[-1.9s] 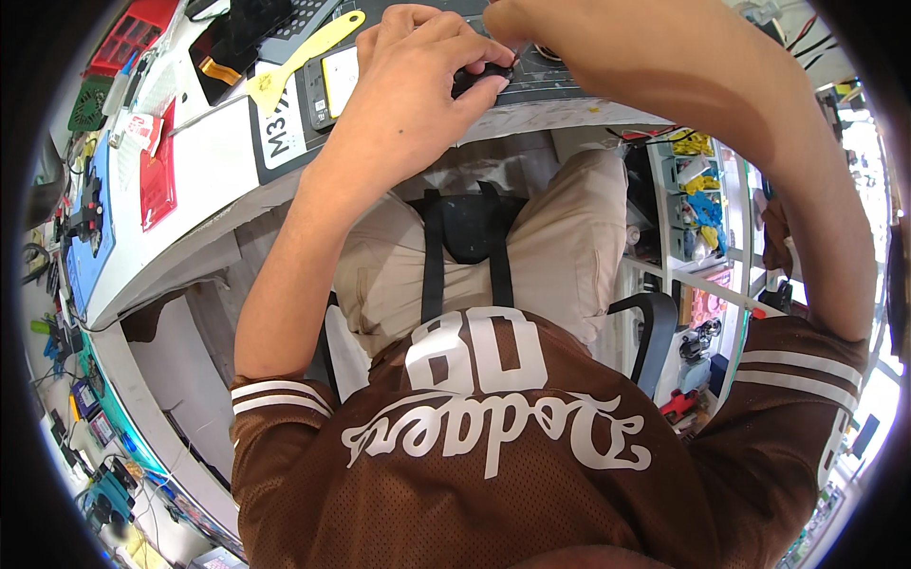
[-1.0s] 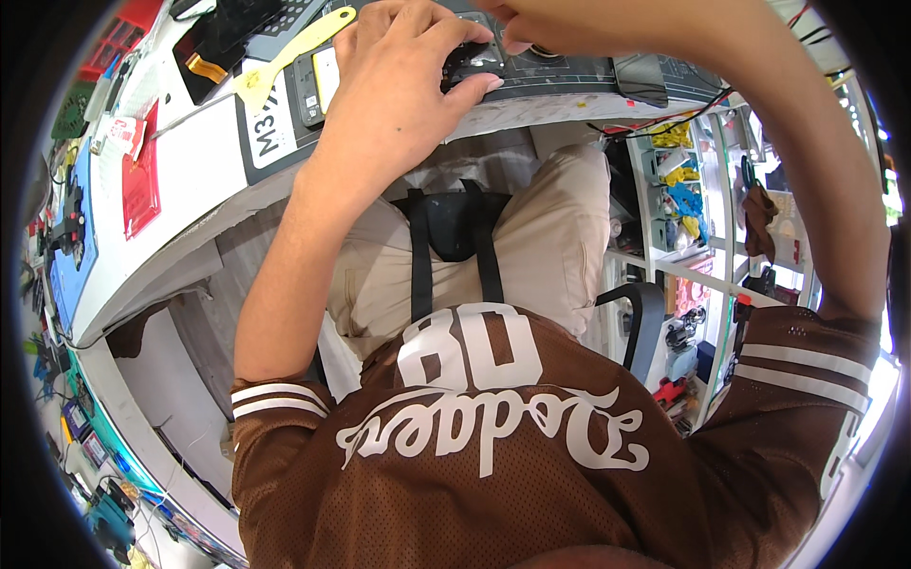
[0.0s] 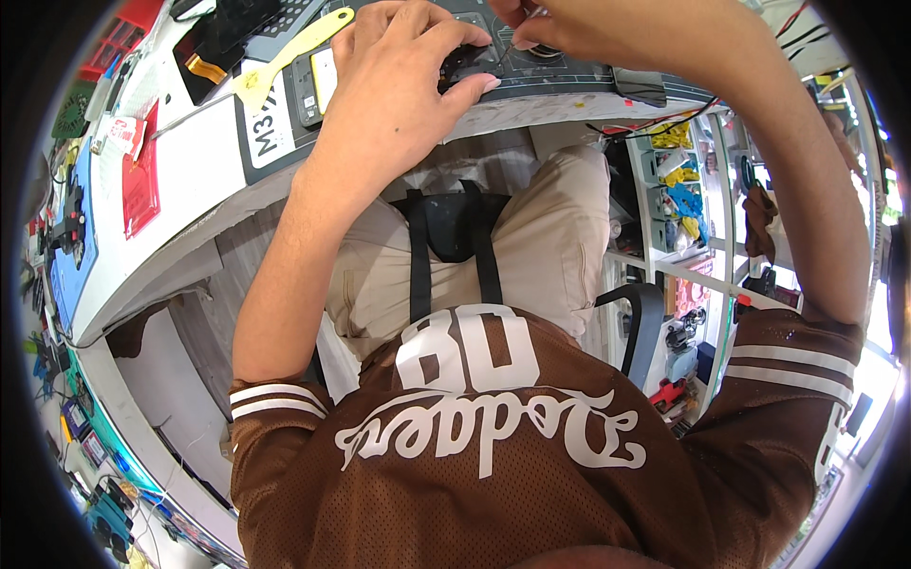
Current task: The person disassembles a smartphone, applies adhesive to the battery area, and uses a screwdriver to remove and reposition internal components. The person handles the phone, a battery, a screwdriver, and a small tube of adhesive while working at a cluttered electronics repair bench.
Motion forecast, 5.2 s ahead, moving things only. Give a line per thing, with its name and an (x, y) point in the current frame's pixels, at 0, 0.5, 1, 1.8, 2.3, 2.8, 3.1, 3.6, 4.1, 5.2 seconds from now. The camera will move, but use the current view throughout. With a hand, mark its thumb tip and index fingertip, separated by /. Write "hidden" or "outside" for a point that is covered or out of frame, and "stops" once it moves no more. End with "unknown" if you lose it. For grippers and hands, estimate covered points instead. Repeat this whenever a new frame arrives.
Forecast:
precision screwdriver: (534, 13) (537, 14) (524, 29) (504, 54) (499, 50) (500, 51) (498, 57) (501, 54) hidden hidden
left hand: (488, 84)/(483, 41) (480, 80)/(472, 36) (480, 79)/(467, 39) (487, 71)/(478, 35) (478, 80)/(463, 36) (482, 80)/(467, 36) (482, 79)/(467, 34) (480, 79)/(472, 37) (480, 80)/(472, 40) (545, 56)/(551, 43)
right hand: (556, 21)/(547, 13) (559, 19)/(550, 11) (553, 30)/(550, 19) (551, 23)/(556, 14) (520, 23)/(516, 12) (534, 27)/(534, 16) (524, 27)/(517, 16) (538, 28)/(524, 18) (544, 29)/(537, 20) outside/(729, 21)

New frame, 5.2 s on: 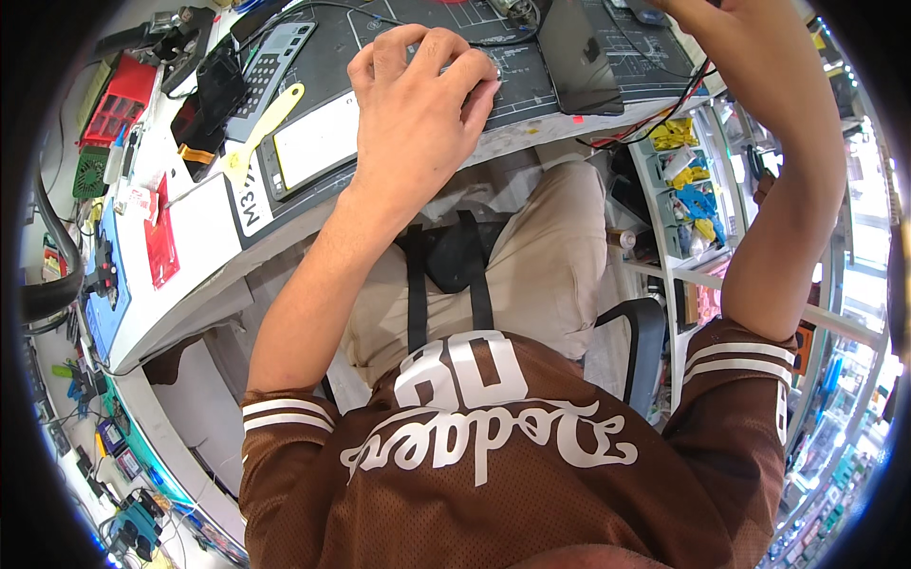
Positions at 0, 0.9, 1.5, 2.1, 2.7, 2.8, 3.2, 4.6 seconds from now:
precision screwdriver: hidden outside outside (440, 24) (429, 62) (427, 67) (420, 69) (414, 79)
left hand: (486, 89)/(487, 74) (332, 24)/(343, 29) (336, 49)/(333, 49) (338, 67)/(340, 81) (408, 93)/(424, 82) (400, 99)/(425, 87) (402, 96)/(412, 82) (418, 128)/(391, 68)
right hand: outside (423, 3)/outside (403, 18)/(430, 1) (438, 49)/(457, 33) (444, 45)/(451, 26) (444, 51)/(446, 32) (459, 46)/(462, 32) (429, 46)/(434, 32)

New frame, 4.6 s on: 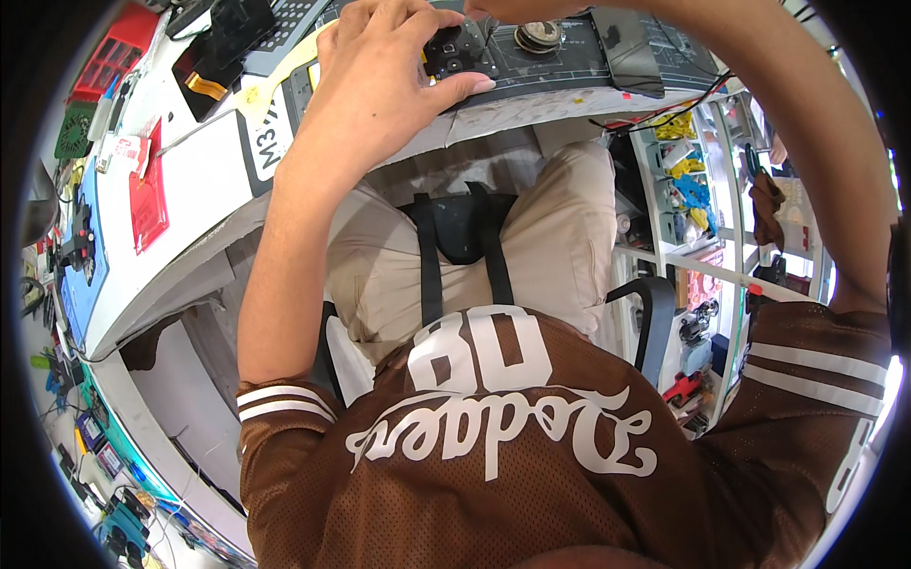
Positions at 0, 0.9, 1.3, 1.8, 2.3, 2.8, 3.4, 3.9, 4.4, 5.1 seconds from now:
precision screwdriver: (484, 28) (487, 31) (487, 32) (483, 22) (584, 5) (690, 11) (682, 23) (623, 11) outside outside
left hand: (472, 81)/(449, 17) (476, 80)/(451, 19) (473, 80)/(452, 17) (482, 71)/(467, 23) (543, 51)/(545, 34) (527, 24)/(520, 12) (537, 40)/(534, 25) outside outside (431, 17)/(429, 13)
right hand: outside (506, 9)/outside (514, 4)/outside outside outside/(728, 4) (687, 9)/(705, 25) (670, 18)/(685, 28) (627, 17)/(623, 23) outside outside

